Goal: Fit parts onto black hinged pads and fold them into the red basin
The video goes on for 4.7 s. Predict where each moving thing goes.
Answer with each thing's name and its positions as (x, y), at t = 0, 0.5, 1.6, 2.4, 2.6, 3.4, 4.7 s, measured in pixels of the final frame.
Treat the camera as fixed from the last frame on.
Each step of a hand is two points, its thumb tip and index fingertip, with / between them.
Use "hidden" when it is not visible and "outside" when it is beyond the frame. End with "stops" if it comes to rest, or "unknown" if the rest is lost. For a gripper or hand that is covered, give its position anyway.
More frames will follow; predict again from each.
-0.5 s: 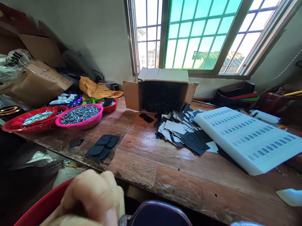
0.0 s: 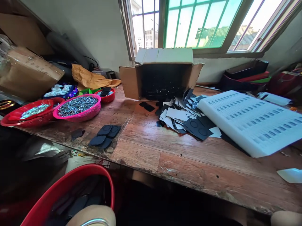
black hinged pad: hidden hidden (132, 132) (137, 138) (142, 141) (144, 142) (141, 145)
black hinged pad: hidden hidden hidden (154, 119) (167, 142) (154, 151) (155, 149)

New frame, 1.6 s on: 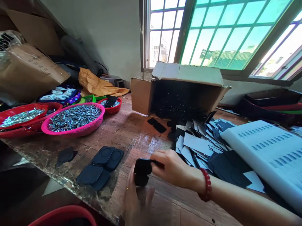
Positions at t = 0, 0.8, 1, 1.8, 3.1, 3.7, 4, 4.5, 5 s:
black hinged pad: (142, 171) (148, 180) (155, 187) (157, 188) (154, 198) stops
black hinged pad: hidden (169, 150) (191, 195) (171, 208) (175, 210) (172, 209) stops
black hinged pad: hidden hidden hidden hidden (219, 208) outside outside stops
left hand: (148, 183)/(137, 171) (145, 183)/(141, 170) (145, 185)/(145, 172) (151, 185)/(154, 177) (176, 210)/(177, 192) (170, 207)/(178, 191) outside/(203, 210) outside/(200, 212) outside/(208, 220)
right hand: (151, 159)/(155, 164) (178, 144)/(174, 144) (190, 172)/(186, 179) (181, 124)/(178, 125) (223, 220)/(204, 189) (196, 220)/(186, 199) (203, 135)/(199, 135) (200, 118)/(200, 117) (262, 200)/(262, 200)

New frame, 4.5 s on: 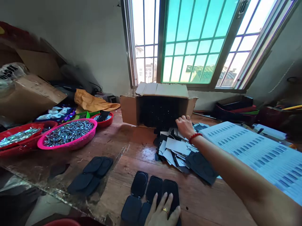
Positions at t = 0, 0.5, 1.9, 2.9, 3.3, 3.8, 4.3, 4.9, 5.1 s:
black hinged pad: hidden (203, 171) (195, 223) (192, 221) stops
black hinged pad: hidden hidden hidden (218, 212) (211, 225) stops
black hinged pad: hidden hidden hidden hidden hidden hidden hidden (249, 216) outside
left hand: (175, 225)/(179, 207) outside/(181, 207) outside/(182, 207) outside/(197, 223) outside/(197, 225) (147, 190)/(149, 176) (126, 182)/(127, 175) stops
right hand: (176, 123)/(176, 123) (210, 178)/(209, 179) (193, 189)/(189, 196) outside outside (179, 158)/(176, 159) (158, 127)/(158, 128) (225, 183)/(238, 195) (228, 198)/(236, 211)

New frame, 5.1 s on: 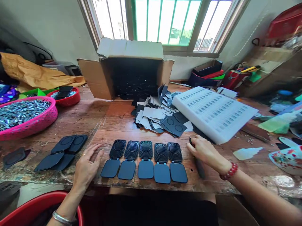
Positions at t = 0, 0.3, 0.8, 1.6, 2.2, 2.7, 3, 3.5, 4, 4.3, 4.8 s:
black hinged pad: (197, 158) (190, 159) (192, 162) stops
small white glue bottle: (246, 153) (246, 153) (246, 153) (222, 148) (211, 144) (205, 142) (204, 141) (204, 140) (210, 143) (211, 147) (200, 145)
left hand: (103, 151)/(103, 146) (118, 157)/(118, 149) (186, 174)/(185, 160) (198, 180)/(193, 160) unknown
right hand: (189, 142)/(193, 149) (193, 155)/(188, 147) (201, 159)/(197, 156) (220, 153)/(220, 149) (214, 141)/(213, 148) (205, 137)/(208, 145) (204, 136)/(207, 144) (202, 135)/(208, 144) (205, 139)/(212, 147) (205, 144)/(210, 151) (194, 142)/(201, 149)

